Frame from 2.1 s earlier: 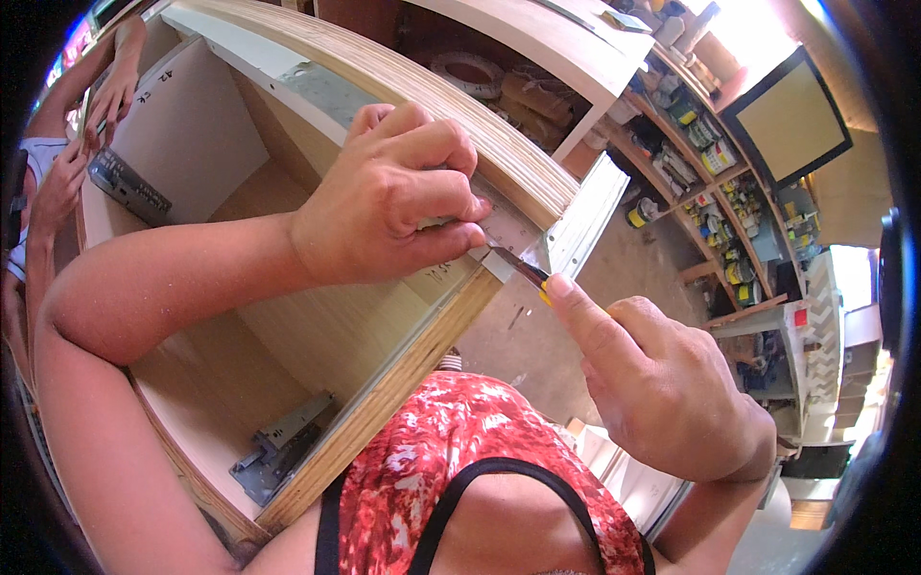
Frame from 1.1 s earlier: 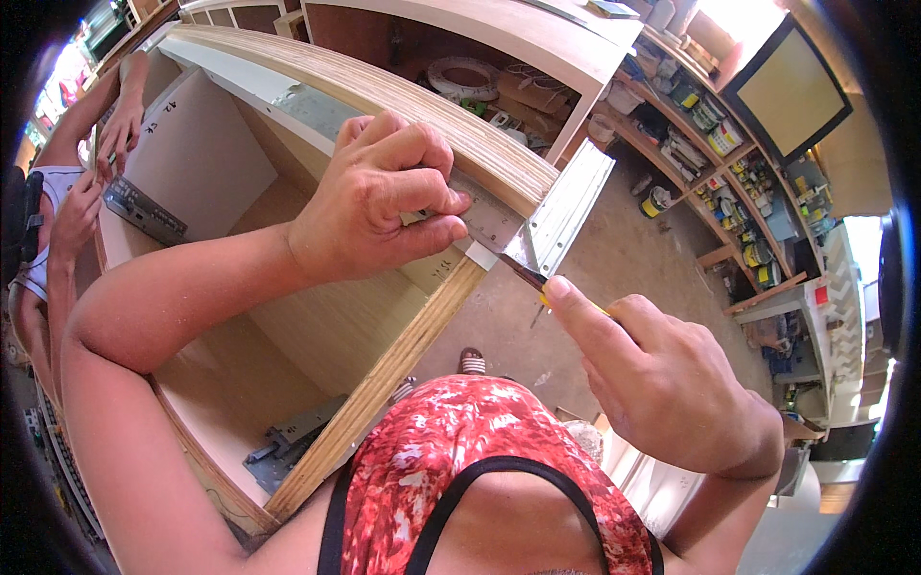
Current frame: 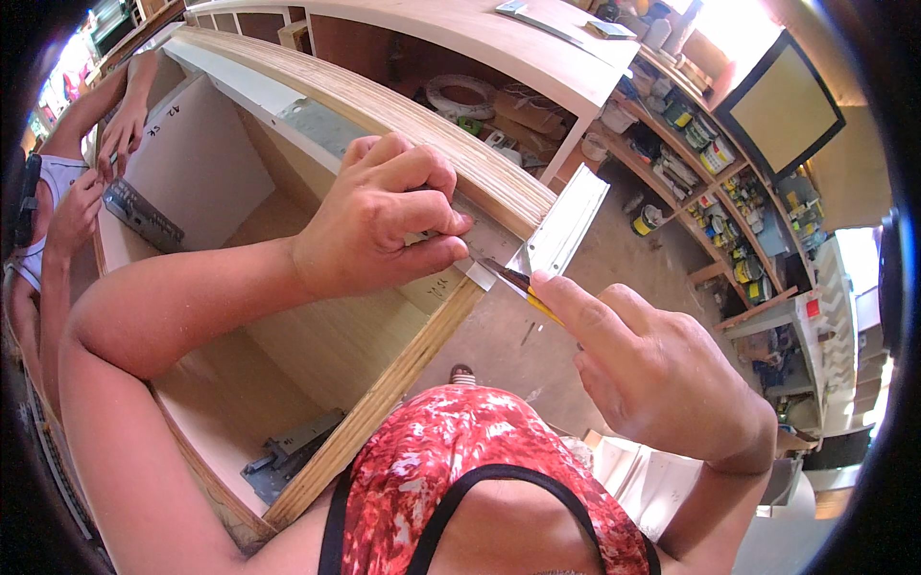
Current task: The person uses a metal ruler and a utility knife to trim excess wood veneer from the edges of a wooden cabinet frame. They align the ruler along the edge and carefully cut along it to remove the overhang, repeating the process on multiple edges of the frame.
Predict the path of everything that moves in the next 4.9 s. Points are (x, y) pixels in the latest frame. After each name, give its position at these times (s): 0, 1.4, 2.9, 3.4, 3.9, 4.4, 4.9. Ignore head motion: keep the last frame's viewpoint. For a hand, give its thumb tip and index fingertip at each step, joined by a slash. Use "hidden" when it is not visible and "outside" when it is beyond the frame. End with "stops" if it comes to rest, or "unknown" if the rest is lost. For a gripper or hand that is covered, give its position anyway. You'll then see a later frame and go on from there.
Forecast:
yellow and black utility knife: (535, 295) (538, 299) (537, 290) (594, 315) (529, 281) (530, 279) (537, 288)
right hand: (593, 368)/(547, 283) (602, 362)/(549, 284) (605, 357)/(556, 282) (641, 375)/(602, 299) (595, 357)/(545, 276) (598, 347)/(546, 270) (603, 362)/(562, 291)

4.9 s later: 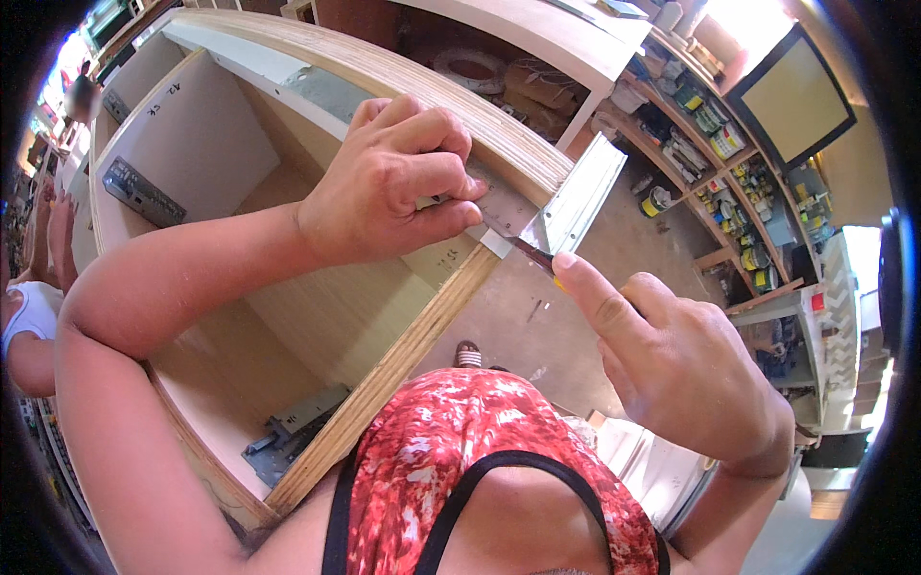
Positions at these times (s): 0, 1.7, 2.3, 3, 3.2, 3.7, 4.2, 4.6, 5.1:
yellow and black utility knife: (555, 270) (564, 269) (580, 280) (562, 262) (559, 259) (569, 264) (573, 281) (586, 279) (557, 258)
metal try square ruler: (504, 207) (524, 218) (519, 209) (516, 209) (517, 209) (526, 211) (513, 209) (508, 207) (516, 207)
left hand: (460, 215)/(458, 197) (479, 227)/(474, 209) (476, 215)/(465, 197) (472, 215)/(468, 198) (480, 219)/(468, 202) (479, 222)/(478, 199) (463, 214)/(463, 197) (463, 212)/(463, 195) (475, 217)/(471, 197)
right hand: (622, 351)/(582, 275) (626, 338)/(579, 261) (648, 348)/(601, 273) (624, 332)/(573, 249) (624, 330)/(572, 243) (630, 332)/(580, 249) (632, 351)/(591, 274) (645, 349)/(601, 262) (620, 326)/(568, 240)

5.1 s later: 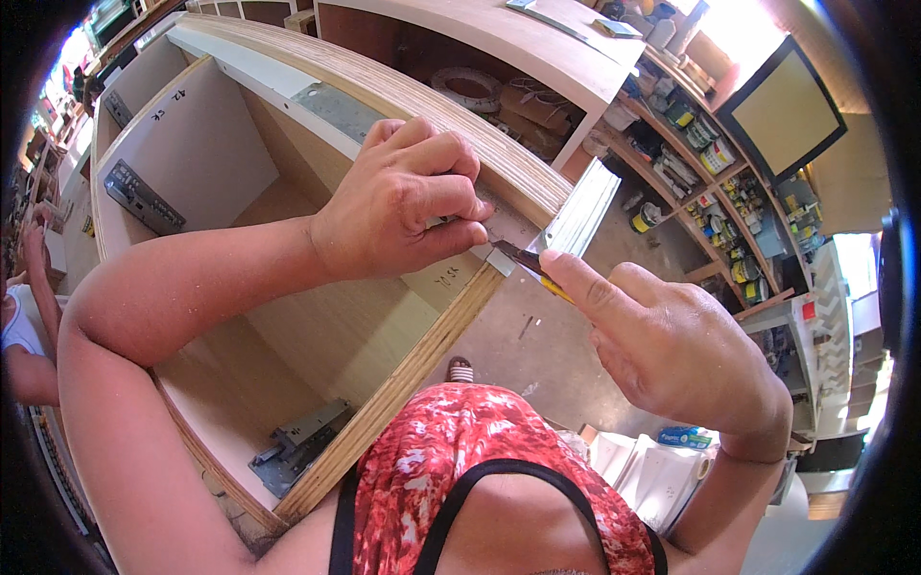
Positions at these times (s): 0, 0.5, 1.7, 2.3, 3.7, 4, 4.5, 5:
yellow and black utility knife: (547, 276) (551, 278) (539, 273) (543, 278) (551, 277) (554, 279) (622, 323) (684, 321)
metal try square ruler: (508, 227) (512, 228) (499, 221) (505, 224) (511, 225) (515, 224) (480, 220) (493, 227)
left hand: (468, 236)/(465, 217) (469, 233)/(467, 215) (458, 228)/(456, 211) (469, 233)/(461, 217) (467, 227)/(469, 211) (477, 231)/(469, 214) (435, 213)/(434, 205) (445, 224)/(449, 211)
right hand: (607, 340)/(557, 259) (608, 343)/(563, 264) (601, 343)/(550, 257) (604, 344)/(554, 258) (611, 343)/(560, 262) (612, 345)/(565, 263) (652, 374)/(629, 282) (689, 349)/(700, 279)

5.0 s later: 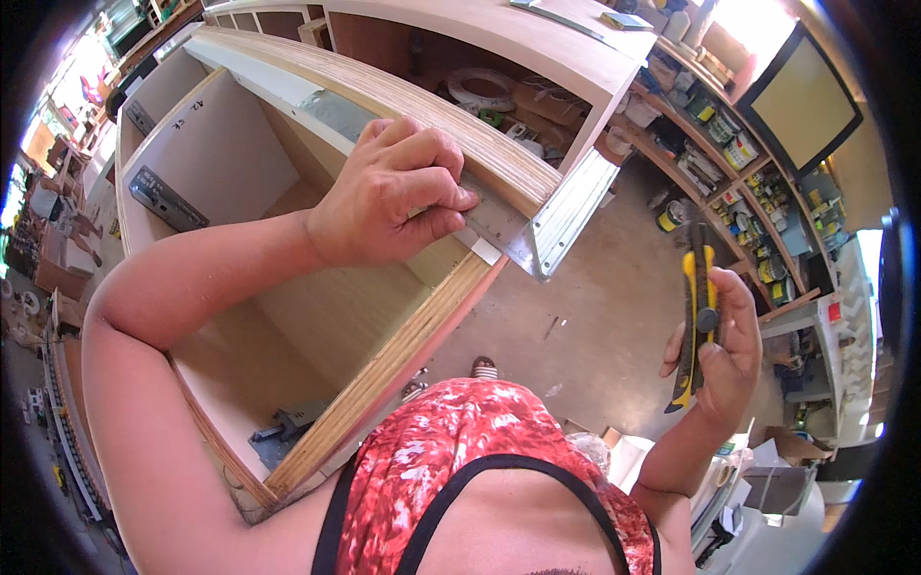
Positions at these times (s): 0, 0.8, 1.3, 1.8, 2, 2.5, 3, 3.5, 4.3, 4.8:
yellow and black utility knife: (698, 316) (689, 298) (809, 295) (826, 270) (774, 274) (749, 303) (579, 284) (565, 269) (608, 295) (593, 289)
left hand: (450, 219)/(452, 205) (453, 235)/(449, 216) (454, 237)/(455, 221) (477, 235)/(470, 218) (466, 232)/(470, 214) (466, 232)/(467, 209) (453, 225)/(452, 210) (456, 227)/(452, 212) (465, 231)/(460, 210) (466, 238)/(461, 219)
right hand: (704, 346)/(714, 272) (710, 323)/(708, 291) (771, 436)/(832, 303) (835, 320)/(839, 263) (813, 328)/(823, 263) (801, 439)/(810, 364) (755, 430)/(702, 376) (733, 411)/(682, 347) (667, 352)/(642, 320) (692, 383)/(639, 329)

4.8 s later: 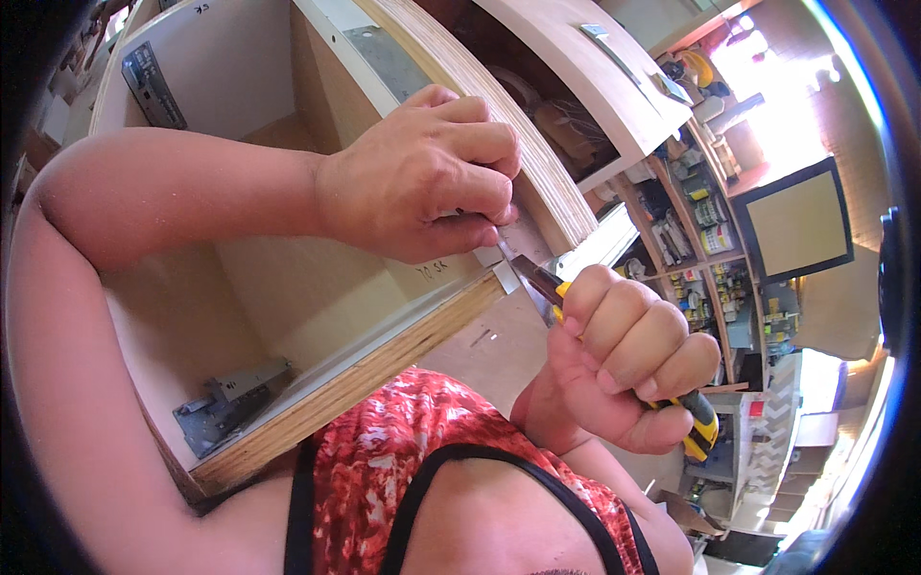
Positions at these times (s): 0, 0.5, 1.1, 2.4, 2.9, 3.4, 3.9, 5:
yellow and black utility knife: (619, 345) (608, 358) (623, 378) (630, 388) (629, 397) (621, 420) (661, 387) (643, 369)
metal try square ruler: (524, 239) (514, 244) (521, 252) (527, 260) (530, 262) (530, 265) (515, 241) (527, 247)
left hand: (481, 243)/(485, 222) (472, 242)/(470, 222) (476, 250)/(478, 229) (484, 262)/(484, 239) (492, 265)/(483, 242) (492, 258)/(486, 233) (475, 231)/(474, 210) (489, 245)/(489, 222)
right hand: (688, 450)/(644, 392) (649, 456)/(621, 406) (648, 449)/(633, 424) (668, 472)/(641, 438) (658, 499)/(638, 448) (651, 466)/(643, 447) (699, 486)/(679, 443) (685, 456)/(654, 412)

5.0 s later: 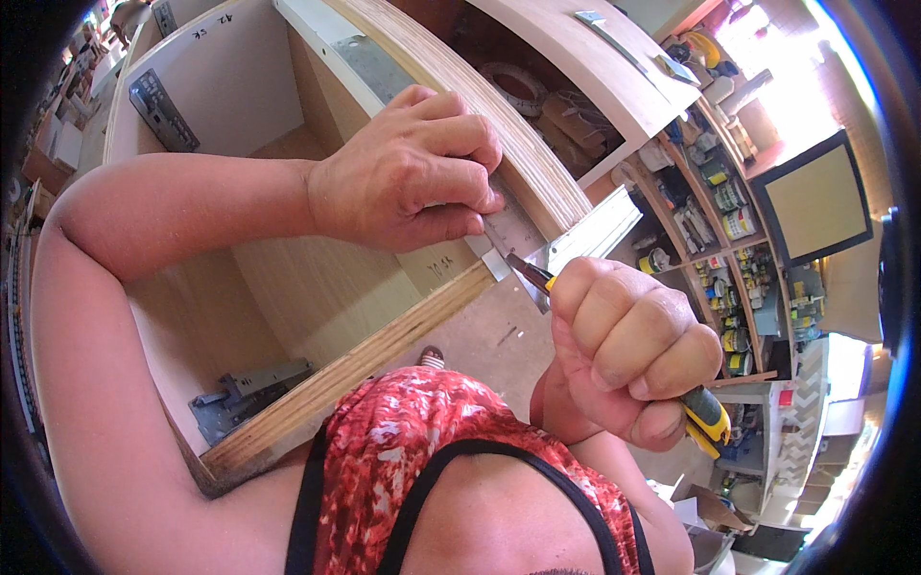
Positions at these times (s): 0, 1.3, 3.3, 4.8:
yellow and black utility knife: (619, 342) (643, 343) (608, 354) (570, 265)
metal try square ruler: (511, 230) (514, 227) (518, 240) (492, 219)
left hand: (474, 231)/(471, 208) (475, 223)/(472, 201) (475, 242)/(477, 220) (444, 273)/(459, 196)
right hand: (666, 439)/(638, 390) (719, 455)/(690, 413) (660, 442)/(638, 409) (553, 224)/(589, 212)

